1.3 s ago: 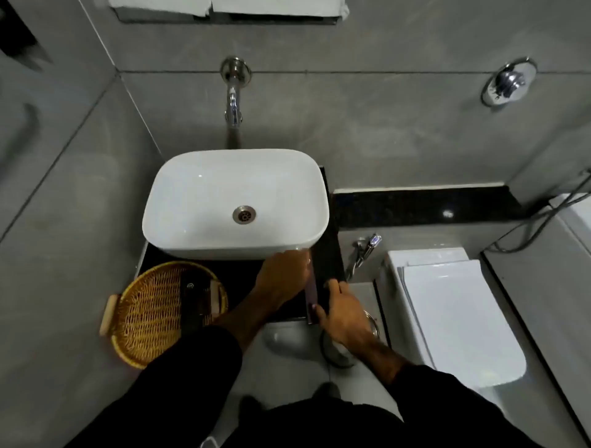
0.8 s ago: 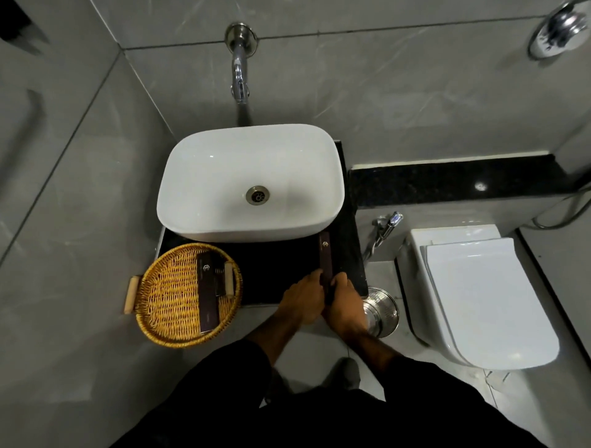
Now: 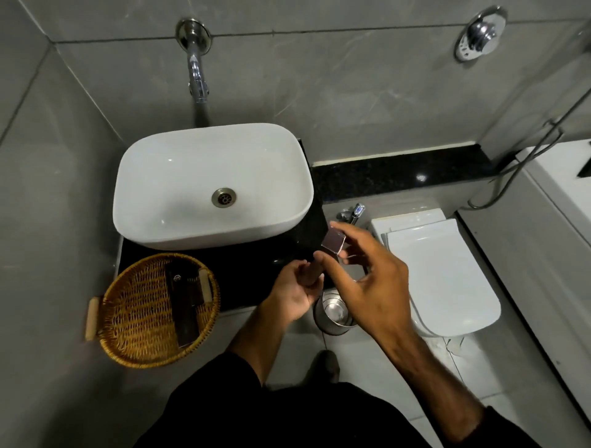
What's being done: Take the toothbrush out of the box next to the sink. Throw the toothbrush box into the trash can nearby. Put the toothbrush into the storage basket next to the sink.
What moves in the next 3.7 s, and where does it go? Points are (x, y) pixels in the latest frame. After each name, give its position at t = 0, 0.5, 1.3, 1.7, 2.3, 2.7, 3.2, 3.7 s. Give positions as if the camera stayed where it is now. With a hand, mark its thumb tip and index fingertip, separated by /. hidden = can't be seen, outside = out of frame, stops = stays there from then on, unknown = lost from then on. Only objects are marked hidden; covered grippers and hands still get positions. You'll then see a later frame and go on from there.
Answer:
long dark brown toothbrush box: (322, 256) (328, 252) (334, 272) (384, 286) (350, 308) (341, 308) (341, 308) hidden
white toothbrush: hidden hidden hidden (312, 267) (275, 295) (297, 346) (204, 342) (170, 317)
small blue and white toothpaste tube: hidden hidden hidden hidden (283, 301) (282, 327) (198, 332) (149, 341)
left hand: (308, 257)/(319, 257) (311, 256)/(325, 259) (332, 235)/(348, 253) (323, 246)/(320, 252) (302, 256)/(301, 266) (293, 257)/(298, 277) (168, 285)/(203, 285) (143, 321)/(151, 311)
right hand: (320, 251)/(335, 219) (300, 258)/(319, 217) (334, 329)/(350, 290) (371, 307)/(385, 294) (358, 309)/(365, 302) (287, 311)/(287, 319) (197, 334)/(194, 340) (171, 316)/(171, 315)

